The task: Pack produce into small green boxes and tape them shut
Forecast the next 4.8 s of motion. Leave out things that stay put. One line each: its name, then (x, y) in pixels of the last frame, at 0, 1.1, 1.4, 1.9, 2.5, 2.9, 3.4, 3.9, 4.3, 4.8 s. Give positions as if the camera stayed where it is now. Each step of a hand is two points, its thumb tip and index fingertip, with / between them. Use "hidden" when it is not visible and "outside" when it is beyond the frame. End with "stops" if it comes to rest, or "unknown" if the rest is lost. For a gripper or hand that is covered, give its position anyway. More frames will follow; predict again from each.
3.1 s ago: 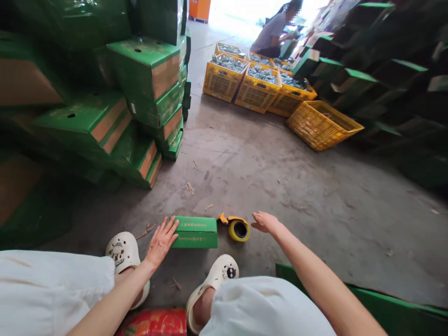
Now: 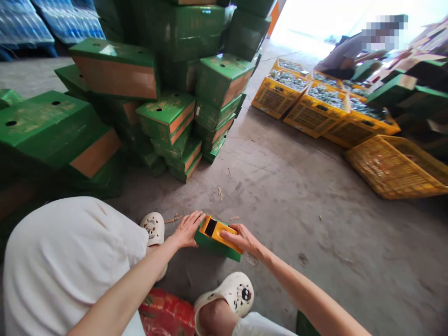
yellow-orange tape dispenser: (221, 234) (220, 235) (221, 236) (221, 236) (221, 237) (225, 238) (221, 234) (215, 230) (214, 227) (220, 230)
left hand: (197, 246)/(206, 216) (205, 223)/(207, 228) (208, 225)/(206, 227) (207, 223)/(203, 227) (204, 222)/(201, 225) (192, 216)/(190, 219) (188, 216)/(186, 219) (186, 216)/(184, 219) (196, 222)/(191, 220) (196, 248)/(201, 210)
right hand: (220, 234)/(228, 239) (220, 236)/(228, 240) (219, 238)/(228, 241) (220, 238)/(228, 241) (220, 238)/(229, 241) (224, 239)/(235, 243) (217, 234)/(231, 238) (211, 231)/(226, 235) stops

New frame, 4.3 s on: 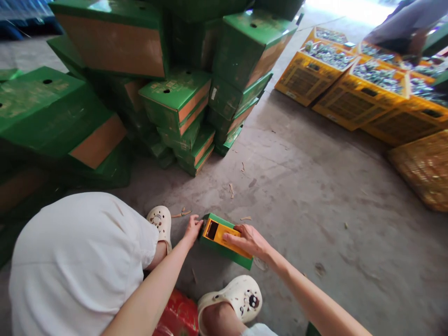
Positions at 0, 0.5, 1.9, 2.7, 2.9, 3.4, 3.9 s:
small green cardboard box: (227, 242) (227, 244) (226, 243) (225, 247) (224, 245) (222, 242) (216, 241)
yellow-orange tape dispenser: (226, 238) (229, 240) (244, 250) (249, 263) (266, 272) (260, 267) (252, 265)
left hand: (204, 221)/(199, 218) (203, 250)/(211, 210) (204, 249)/(220, 218) (205, 251)/(223, 225) (206, 254)/(224, 224) (208, 258)/(228, 227) (210, 256)/(229, 232)
right hand: (222, 235)/(238, 241) (222, 238)/(238, 243) (235, 245)/(249, 253) (243, 261)/(252, 264) (259, 267)/(269, 275) (253, 265)/(262, 266) (243, 264)/(251, 260)

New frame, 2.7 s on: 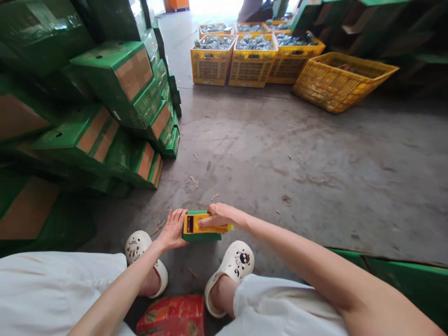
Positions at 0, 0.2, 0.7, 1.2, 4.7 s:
small green cardboard box: (199, 226) (197, 225) (196, 224) (190, 226) (193, 232)
yellow-orange tape dispenser: (207, 224) (222, 222) (220, 222) (214, 225) (208, 215)
left hand: (185, 241)/(188, 210) (187, 242)/(189, 208) (191, 245)/(193, 209) (192, 242)/(196, 212) (187, 234)/(175, 222)
right hand: (200, 226)/(213, 223) (213, 222)/(226, 223) (213, 224)/(223, 221) (204, 228)/(215, 222) (201, 215)/(215, 215)

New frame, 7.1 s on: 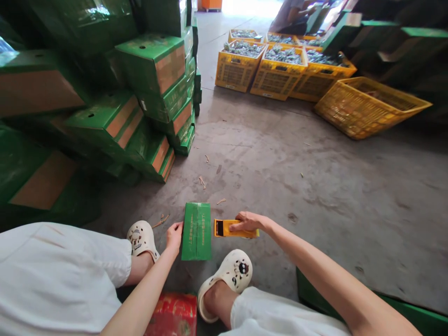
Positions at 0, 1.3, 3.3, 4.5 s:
small green cardboard box: (197, 231) (180, 229) (181, 224) (172, 215)
yellow-orange tape dispenser: (235, 229) (194, 228) (213, 236) (201, 225)
left hand: (184, 220)/(183, 223) (180, 235)/(163, 215) (174, 234)/(163, 211) (182, 233)/(163, 210)
right hand: (228, 231)/(241, 230) (188, 229)/(197, 229) (208, 234)/(219, 237) (196, 223)/(205, 227)

